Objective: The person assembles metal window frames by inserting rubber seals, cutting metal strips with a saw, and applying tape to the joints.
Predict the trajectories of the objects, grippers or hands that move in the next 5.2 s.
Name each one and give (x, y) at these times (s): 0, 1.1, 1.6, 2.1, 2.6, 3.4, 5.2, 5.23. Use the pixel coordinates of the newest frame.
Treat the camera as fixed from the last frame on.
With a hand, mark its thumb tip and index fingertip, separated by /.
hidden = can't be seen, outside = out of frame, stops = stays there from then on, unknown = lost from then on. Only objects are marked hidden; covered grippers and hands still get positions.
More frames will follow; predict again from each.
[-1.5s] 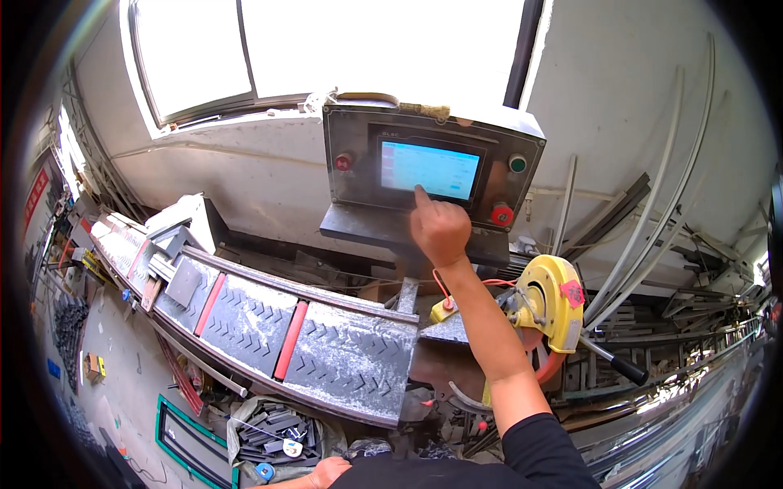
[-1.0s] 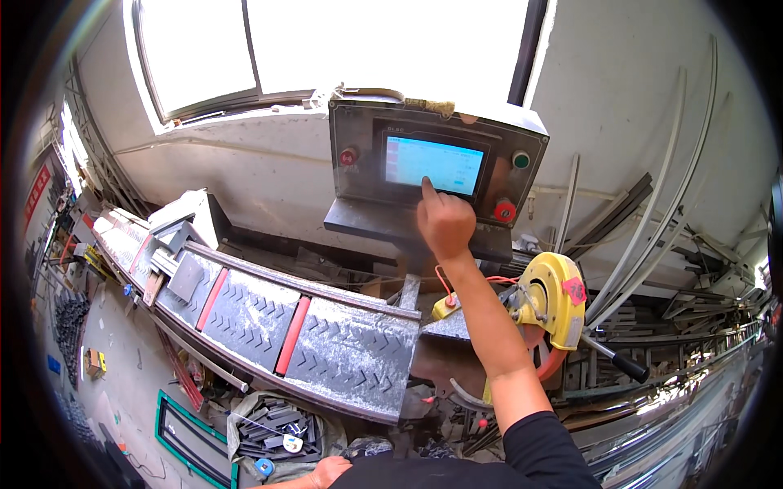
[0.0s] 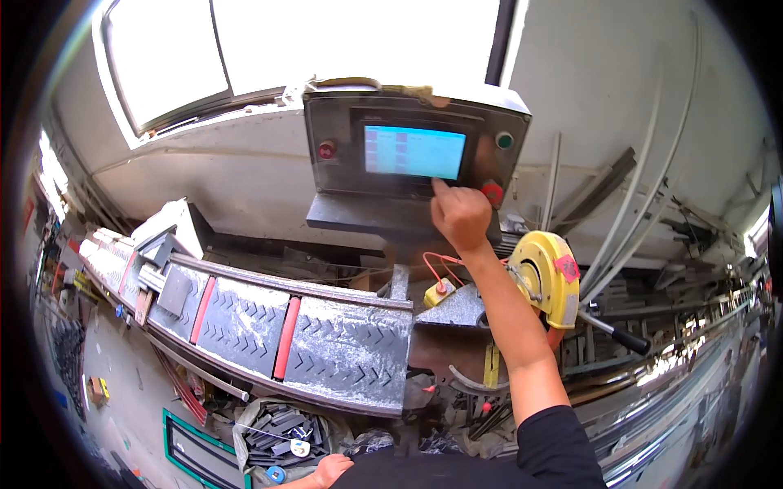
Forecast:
long black metal strip: hidden (606, 312) (597, 326) (489, 352) (423, 329) (332, 339) (370, 330) (369, 329)
left hand: (351, 472)/(347, 470) (404, 464)/(396, 460) (411, 475)/(401, 473) (393, 447)/(386, 449) (408, 336)/(402, 328) (298, 335)/(296, 329) (414, 340)/(407, 331) (413, 340)/(406, 331)
right hand: (438, 195)/(436, 181) (565, 321)/(564, 319) (568, 333)/(569, 333) (463, 353)/(464, 350) (442, 386)/(442, 382) (445, 342)/(441, 350) (449, 332)/(451, 342) (448, 334)/(450, 342)

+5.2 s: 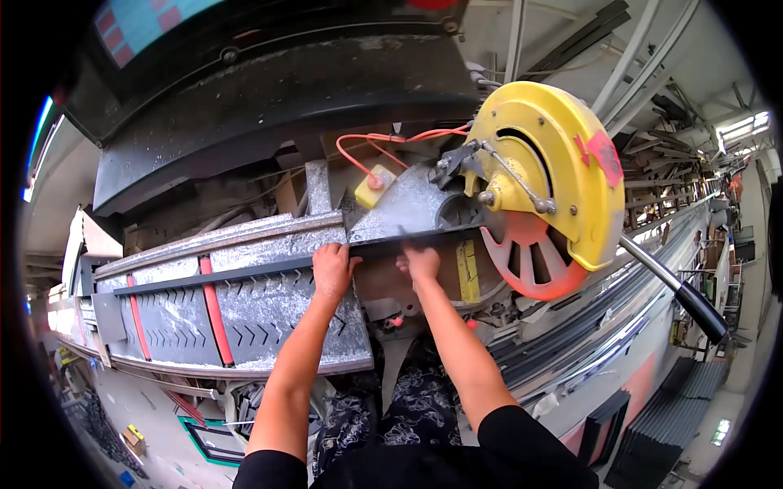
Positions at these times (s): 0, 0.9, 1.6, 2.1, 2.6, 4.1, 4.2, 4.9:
long black metal strip: (300, 263) (276, 263) (290, 259) (294, 258) (294, 255) (344, 396) (334, 424) outside
yellow miter saw head with handle: (546, 175) (546, 175) (476, 220) (472, 215) (457, 211) (484, 116) (488, 104) (488, 104)
left hand: (359, 260)/(348, 251) (348, 256)/(335, 250) (338, 254)/(327, 250) (337, 252)/(324, 249) (337, 250)/(324, 246) (404, 403)/(387, 389) (416, 427)/(399, 413) outside
right hand: (403, 241)/(409, 251) (640, 336)/(642, 283) (522, 371)/(525, 372) (515, 369)/(518, 370) (501, 361)/(506, 360) (725, 282)/(719, 275) (601, 390)/(616, 383) outside

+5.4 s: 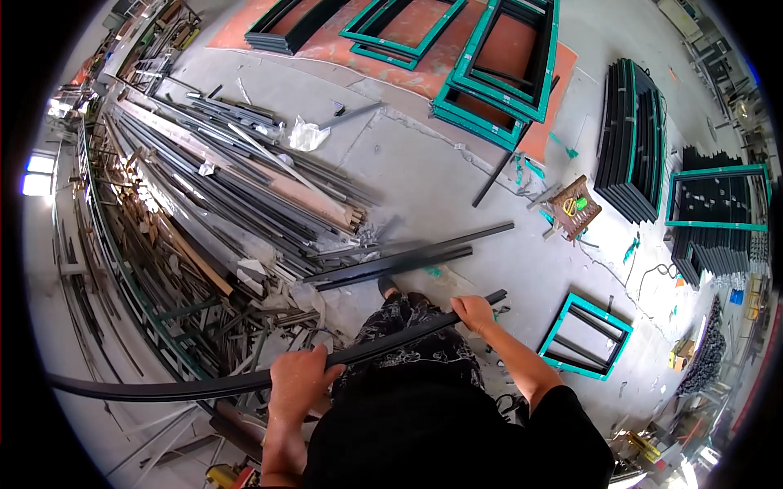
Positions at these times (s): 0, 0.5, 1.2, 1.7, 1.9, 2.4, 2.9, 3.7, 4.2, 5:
long black metal strip: (324, 362) (321, 260) (457, 65) outside outside (539, 25) (537, 39) (537, 48) (529, 63) (535, 59)
long green-taped window frame: (509, 46) (509, 46) (509, 46) (509, 46) (523, 30) (524, 57) stops
left hand: (340, 370)/(316, 366) (347, 268)/(324, 257) (403, 67)/(391, 61) outside outside (535, 26)/(537, 36) (534, 39)/(537, 47) (536, 46)/(538, 54) (537, 50)/(537, 59) (532, 50)/(532, 57)
right hand: (450, 300)/(454, 308) (439, 252)/(448, 265) (522, 86)/(536, 81) (484, 10)/(492, 10) (494, 7)/(508, 13) (520, 72)/(520, 81) (518, 76)/(521, 83) (521, 90)/(525, 96) (524, 82)/(529, 83) (517, 104)/(541, 108)

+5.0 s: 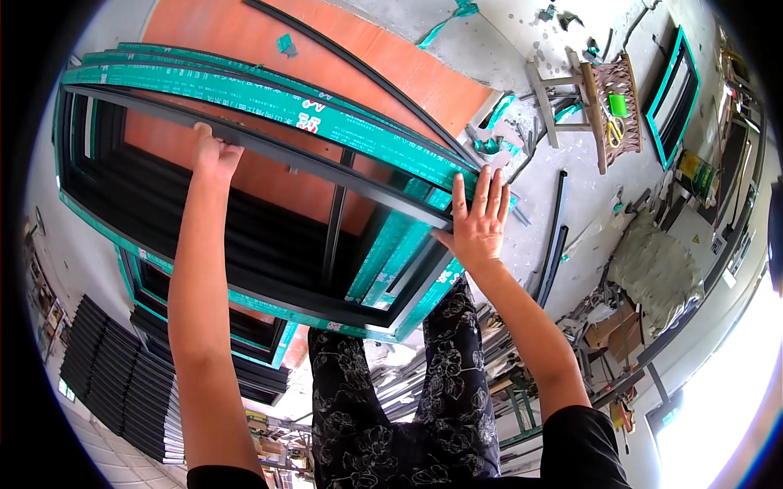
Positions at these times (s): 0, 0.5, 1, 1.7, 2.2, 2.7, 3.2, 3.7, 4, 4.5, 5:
long black metal strip: (245, 139) (246, 125) (245, 119) (251, 121) (259, 127) (279, 137) (285, 138) (268, 127) (267, 129) (265, 131) (289, 133)
long green-taped window frame: (263, 196) (263, 196) (263, 196) (267, 198) (279, 206) (293, 215) (300, 217) (294, 217) (294, 218) (294, 219) (309, 222)
left hand: (199, 123)/(220, 116) (205, 110)/(224, 101) (217, 103)/(235, 103) (369, 153)/(366, 145) (401, 168)/(394, 162) (393, 179)/(391, 168) (398, 171)/(400, 162) (398, 170)/(400, 163) (400, 169)/(401, 165) (400, 167)/(396, 165) (246, 105)/(247, 101)
right hand: (440, 233)/(459, 175) (454, 212)/(466, 159) (458, 202)/(468, 156) (455, 180)/(462, 159) (450, 181)/(461, 162) (449, 180)/(461, 165) (450, 175)/(458, 161) (447, 199)/(462, 160) (445, 202)/(466, 159) (454, 202)/(469, 174) (456, 204)/(470, 169)

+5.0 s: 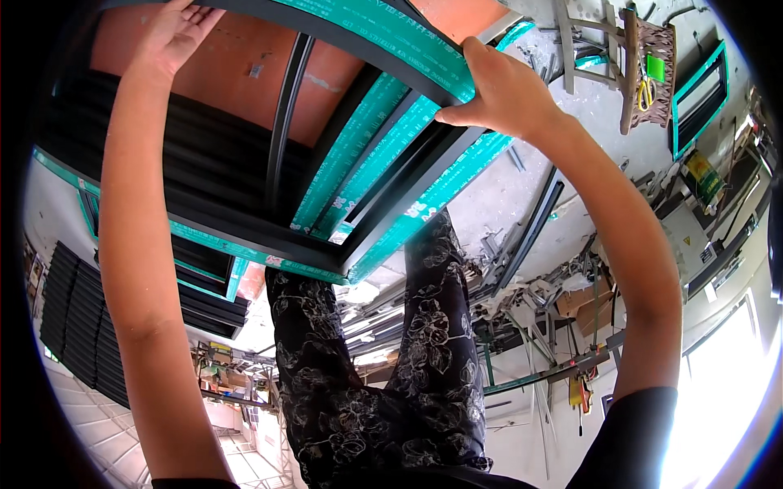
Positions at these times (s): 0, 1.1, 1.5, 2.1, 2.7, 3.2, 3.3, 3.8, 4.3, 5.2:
long black metal strip: (232, 5) (217, 2) (157, 2) outside hidden hidden hidden hidden hidden hidden
long green-taped window frame: (245, 122) (218, 128) (201, 111) (179, 91) (165, 71) (137, 71) (132, 69) (109, 57) (96, 63) (86, 78)
left hand: outside outside outside outside (77, 151)/(74, 180) (78, 150)/(74, 178) (79, 150)/(76, 177) (91, 152)/(85, 180) (73, 154)/(67, 176) unknown
right hand: (450, 114)/(477, 72) (474, 135)/(538, 96) (309, 47)/outside outside unknown

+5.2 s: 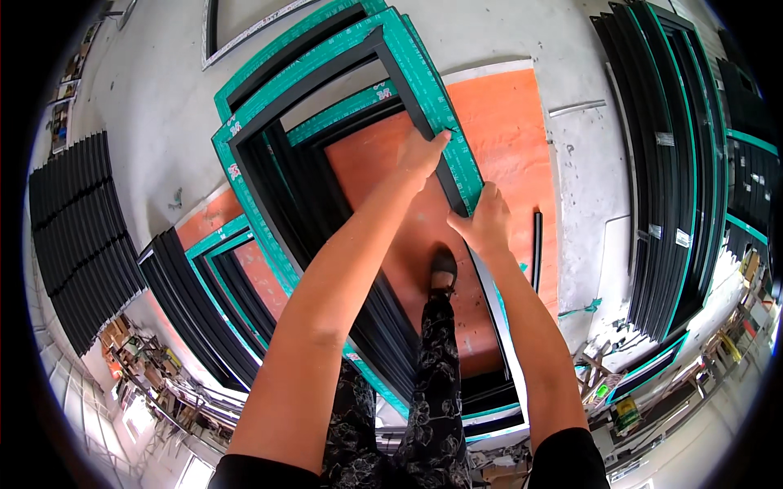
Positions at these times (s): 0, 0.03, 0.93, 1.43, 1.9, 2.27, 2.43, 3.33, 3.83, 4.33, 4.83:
long black metal strip: (475, 257) (474, 256) (470, 270) (466, 270) (462, 264) (454, 250) (456, 245) (494, 228) stops
long green-taped window frame: (373, 238) (372, 238) (362, 236) (358, 239) (359, 231) (352, 225) (352, 222) (411, 230) stops
left hand: (449, 133)/(435, 132) (449, 133)/(436, 132) (372, 42)/(385, 59) (366, 41)/(376, 51) (454, 149)/(445, 156) (452, 150)/(435, 154) (453, 147)/(437, 151) (278, 317)/(279, 315) (280, 331)/(283, 329) (333, 363)/(333, 360) (372, 398)/(370, 392)
right hand: (454, 211)/(483, 195) (453, 210)/(483, 195) (450, 210)/(484, 190) (449, 213)/(483, 191) (449, 214)/(482, 191) (463, 248)/(492, 228) (465, 247)/(493, 227) (453, 440)/(459, 441) (487, 435)/(493, 431) (411, 435)/(416, 431) (451, 451)/(453, 447)

